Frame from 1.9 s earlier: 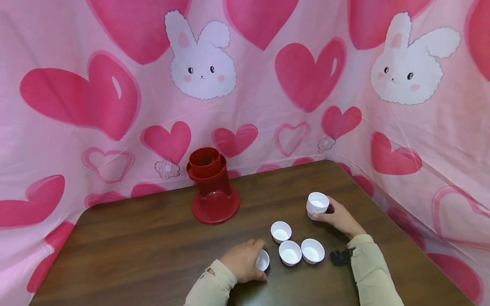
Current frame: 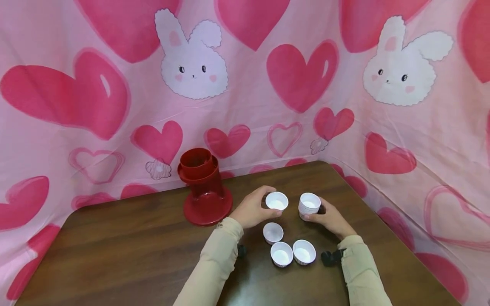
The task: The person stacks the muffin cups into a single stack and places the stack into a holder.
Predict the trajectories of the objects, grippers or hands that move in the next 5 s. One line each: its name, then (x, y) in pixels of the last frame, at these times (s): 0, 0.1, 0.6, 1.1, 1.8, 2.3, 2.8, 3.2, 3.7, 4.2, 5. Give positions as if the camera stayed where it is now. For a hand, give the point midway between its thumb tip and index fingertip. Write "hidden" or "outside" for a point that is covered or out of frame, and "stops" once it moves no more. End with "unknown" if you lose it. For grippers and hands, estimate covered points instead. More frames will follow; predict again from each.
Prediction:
white muffin cup: (276, 202) (282, 200) (304, 193) (310, 195) (312, 202) stops
white muffin cup: (273, 233) (273, 233) (273, 233) (273, 233) (273, 233) (273, 233) (273, 233) (273, 233) (267, 227) (264, 222) (279, 205)
left hand: (279, 202) (286, 200) (306, 193) (313, 195) (314, 204) (295, 210) (272, 233) (275, 236) (269, 229) (267, 224) (282, 204)

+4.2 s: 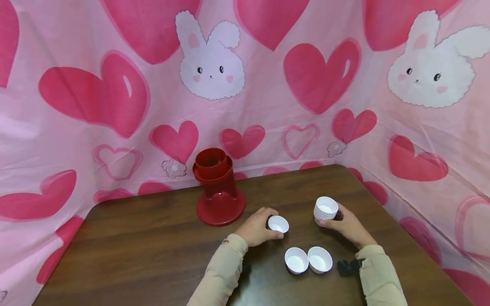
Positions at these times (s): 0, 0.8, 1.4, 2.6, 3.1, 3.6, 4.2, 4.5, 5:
white muffin cup: (278, 225) (294, 208) (319, 200) (328, 207) stops
white muffin cup: (296, 261) (296, 261) (296, 261) (296, 261) (296, 261) (296, 261) (294, 258) (292, 253) (288, 243)
left hand: (281, 227) (298, 208) (323, 199) (328, 208) (317, 220) (298, 255) (293, 263) (292, 258) (291, 247)

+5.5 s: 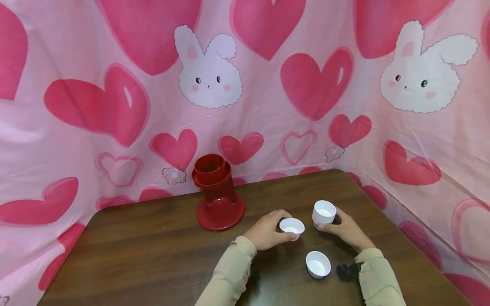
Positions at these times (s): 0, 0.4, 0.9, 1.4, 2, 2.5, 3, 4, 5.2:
white muffin cup: (292, 228) (305, 206) (318, 203) (326, 206) (325, 210) (324, 209) (324, 209) (324, 209) hidden
white muffin cup: (318, 265) (318, 265) (318, 265) (318, 265) (318, 265) (318, 265) (317, 263) (309, 230) (327, 205)
left hand: (295, 231) (309, 209) (322, 204) (330, 207) (323, 213) (318, 232) (321, 264) (313, 233) (332, 205)

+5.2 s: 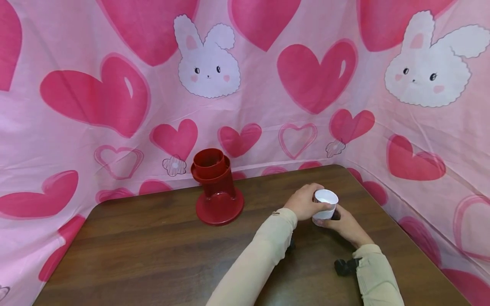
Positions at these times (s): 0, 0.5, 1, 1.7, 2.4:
stack of white muffin cups: (323, 215) (322, 217) (323, 217) (322, 216) (299, 203)
white muffin cup: (325, 199) (324, 205) (324, 206) (324, 206) (301, 194)
left hand: (330, 199) (328, 205) (326, 203) (322, 208) (296, 199)
right hand: (321, 211) (321, 212) (320, 212) (327, 215) (304, 202)

